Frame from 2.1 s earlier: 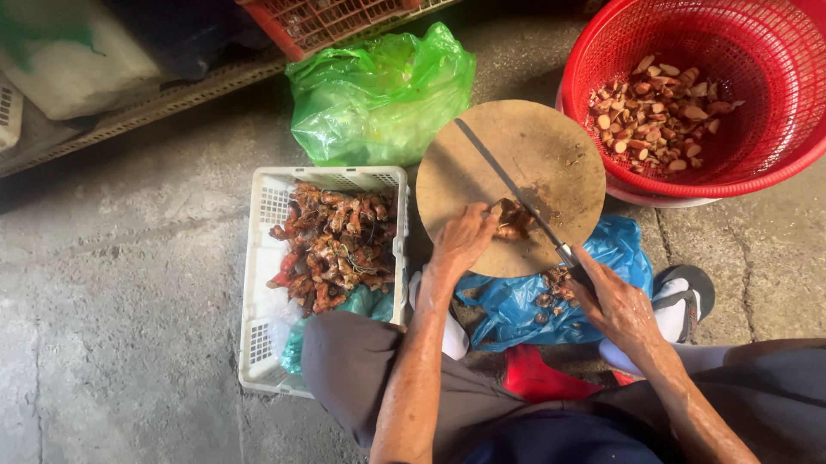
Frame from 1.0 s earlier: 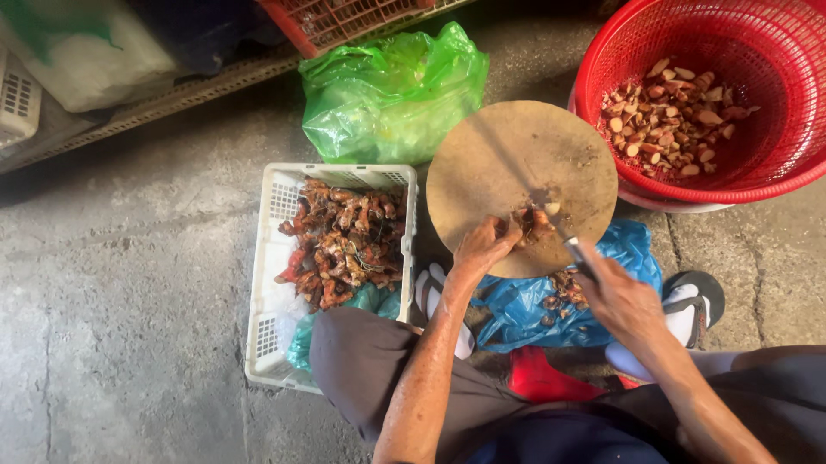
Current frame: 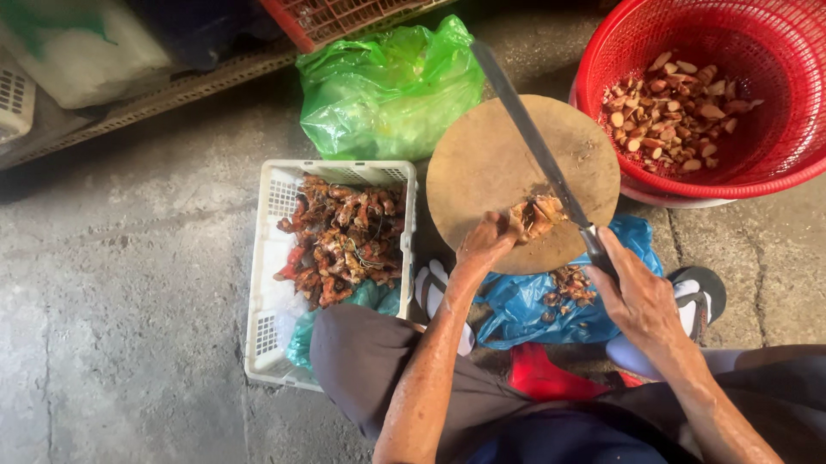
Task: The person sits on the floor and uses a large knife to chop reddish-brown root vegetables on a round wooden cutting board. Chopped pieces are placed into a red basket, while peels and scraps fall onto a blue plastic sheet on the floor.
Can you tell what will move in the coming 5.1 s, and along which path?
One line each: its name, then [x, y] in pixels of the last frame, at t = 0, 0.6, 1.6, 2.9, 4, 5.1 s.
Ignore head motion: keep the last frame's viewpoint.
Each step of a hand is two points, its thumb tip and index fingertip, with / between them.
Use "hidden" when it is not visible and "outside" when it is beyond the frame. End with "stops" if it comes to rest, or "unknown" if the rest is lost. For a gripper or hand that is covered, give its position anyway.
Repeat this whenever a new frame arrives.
large knife with black handle: [552, 174] [547, 182] [532, 204] [544, 196] [559, 183] [555, 180]
reddish-brown knobby root: [524, 222] [524, 222] [518, 224] [529, 215] [542, 209] [537, 213]
left hand: [519, 224]/[501, 226] [521, 228]/[497, 227] [514, 223]/[499, 224] [526, 230]/[512, 207] [532, 225]/[537, 208] [525, 224]/[527, 211]
right hand: [590, 275]/[604, 233] [584, 280]/[596, 237] [573, 280]/[580, 235] [590, 287]/[600, 240] [592, 267]/[604, 222] [591, 267]/[601, 225]

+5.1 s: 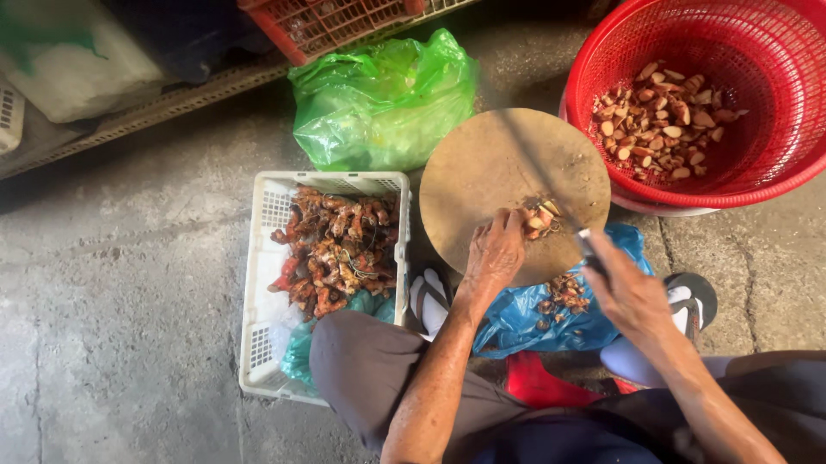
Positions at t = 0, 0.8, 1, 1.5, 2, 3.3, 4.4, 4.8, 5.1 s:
large knife with black handle: [549, 188] [529, 198] [535, 193] [537, 198] [544, 244] [525, 213] [540, 192] [528, 207] [536, 179]
reddish-brown knobby root: [532, 220] [529, 231] [527, 227] [529, 224] [502, 215] [525, 231] [519, 226] [521, 231] [525, 227]
left hand: [520, 231]/[522, 218] [518, 240]/[524, 221] [520, 241]/[523, 219] [531, 239]/[527, 219] [500, 218]/[492, 211] [524, 240]/[517, 230] [517, 234]/[513, 225] [513, 239]/[511, 226] [514, 231]/[511, 224]
right hand: [585, 273]/[595, 232] [573, 269]/[575, 228] [575, 268]/[583, 225] [581, 264]/[581, 224] [595, 314]/[599, 270] [573, 288]/[575, 246] [584, 284]/[594, 241] [568, 280]/[574, 238] [579, 276]/[590, 232]

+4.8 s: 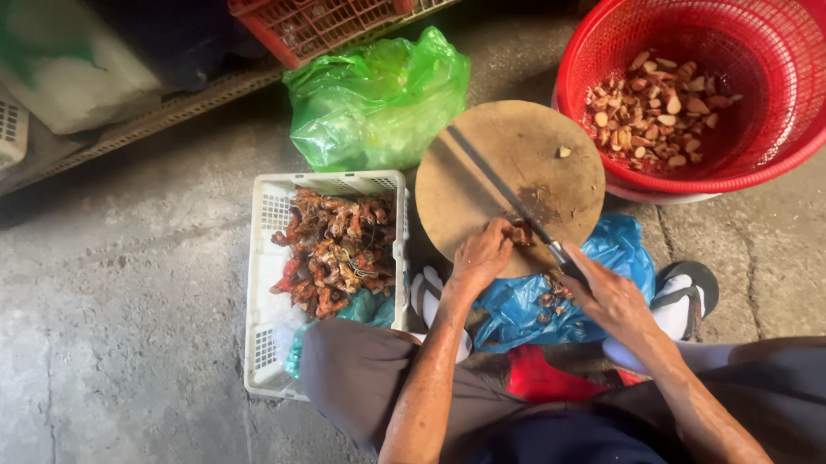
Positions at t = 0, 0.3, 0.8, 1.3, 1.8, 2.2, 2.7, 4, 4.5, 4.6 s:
large knife with black handle: [521, 210] [527, 182] [526, 191] [524, 191] [515, 211] [530, 202] [521, 205] [528, 265] [618, 253] [557, 234]
left hand: [509, 241]/[506, 228] [508, 234]/[505, 226] [507, 231]/[503, 223] [512, 233]/[509, 221] [517, 240]/[511, 228] [530, 231]/[514, 223] [525, 233]/[516, 220] [434, 191]/[438, 191] [502, 198]/[500, 194] [561, 219]/[556, 210]
right hand: [564, 283]/[568, 240] [574, 279]/[583, 235] [570, 278]/[577, 236] [569, 276]/[574, 234] [556, 288]/[560, 245] [569, 272]/[570, 231] [565, 279]/[566, 236] [589, 342]/[586, 293] [632, 307]/[641, 269] [615, 316]/[619, 280]

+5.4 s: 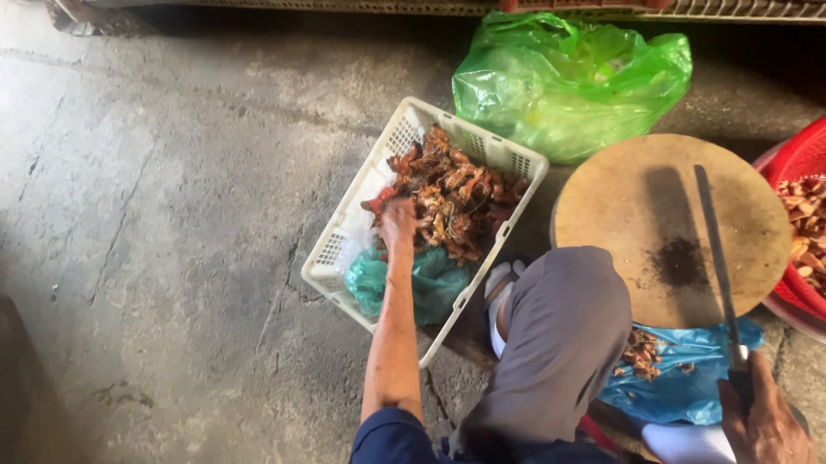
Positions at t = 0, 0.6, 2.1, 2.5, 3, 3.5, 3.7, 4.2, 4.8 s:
large knife with black handle: [725, 294] [733, 292] [727, 292] [718, 296] [707, 299] [724, 294] [727, 301] [751, 298] [701, 267]
branched reddish-brown root: hidden hidden hidden hidden [429, 199] [427, 185] [590, 216] [678, 278] [666, 275]
left hand: [418, 200]/[417, 196] [463, 219]/[448, 216] [688, 391]/[688, 381] [648, 300]/[639, 279] [423, 209]/[413, 199] [398, 189]/[417, 171] [535, 224]/[556, 206] [661, 304]/[675, 275] [661, 301]/[654, 276]
right hand: [721, 389]/[761, 358] [722, 384]/[762, 358] [721, 386]/[756, 352] [715, 383]/[750, 360] [692, 358]/[733, 334] [714, 369]/[742, 345] [713, 388]/[752, 354] [735, 388]/[779, 361] [698, 366]/[735, 332]

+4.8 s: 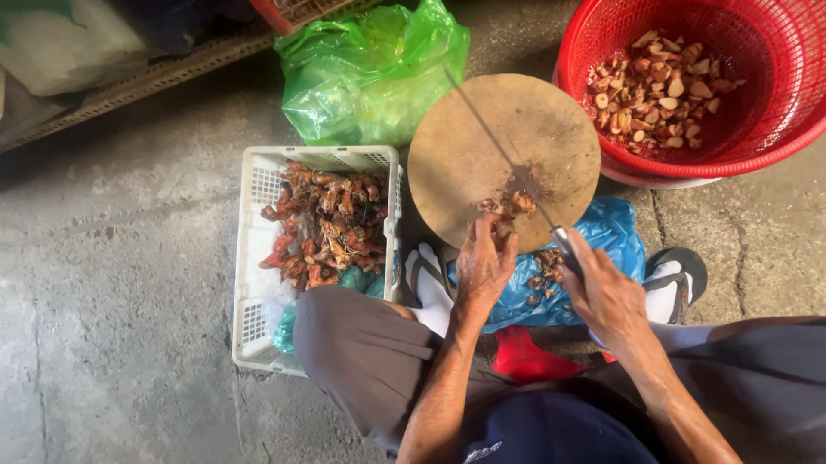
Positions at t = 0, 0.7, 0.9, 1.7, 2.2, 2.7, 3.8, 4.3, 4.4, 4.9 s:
large knife with black handle: [527, 191] [523, 190] [536, 192] [573, 190] [486, 216] [528, 197] [512, 201] [492, 221] [494, 219] [527, 204]
branched reddish-brown root: [506, 210] [498, 217] [489, 218] [471, 213] [469, 218] [501, 200] [480, 225] [480, 231] [484, 232] [503, 239]
left hand: [511, 234]/[497, 216] [489, 238]/[480, 222] [466, 228]/[464, 202] [562, 260]/[565, 245] [454, 228]/[451, 213] [495, 210]/[485, 198] [495, 248]/[476, 237] [476, 247]/[491, 259] [487, 247]/[499, 259] [510, 251]/[518, 253]
right hand: [563, 272]/[573, 230] [560, 265]/[567, 224] [570, 264]/[581, 222] [602, 275]/[618, 233] [531, 286]/[533, 241] [564, 278]/[575, 238] [550, 284]/[558, 240] [550, 298]/[548, 257] [553, 302]/[553, 260] [569, 300]/[577, 256]

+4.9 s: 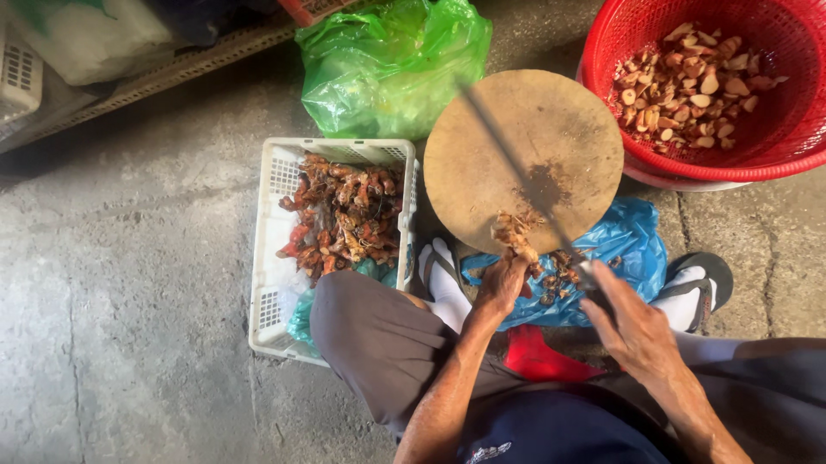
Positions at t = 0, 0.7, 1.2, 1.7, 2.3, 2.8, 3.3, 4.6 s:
large knife with black handle: [542, 206] [517, 225] [519, 226] [642, 209] [569, 202] [580, 205] [555, 193] [551, 196]
branched reddish-brown root: [516, 240] [503, 243] [484, 247] [563, 215] [532, 210] [532, 204] [527, 205] [518, 205]
left hand: [523, 252]/[531, 254] [509, 256]/[522, 265] [488, 254]/[497, 262] [571, 235]/[566, 218] [521, 232]/[510, 224] [543, 233]/[527, 219] [530, 232]/[517, 228] [511, 230]/[501, 223]
right hand: [582, 304]/[592, 260] [572, 302]/[571, 259] [563, 299]/[568, 256] [654, 295]/[671, 254] [602, 291]/[619, 247] [610, 289]/[626, 247] [585, 270]/[593, 227] [581, 270]/[592, 228]

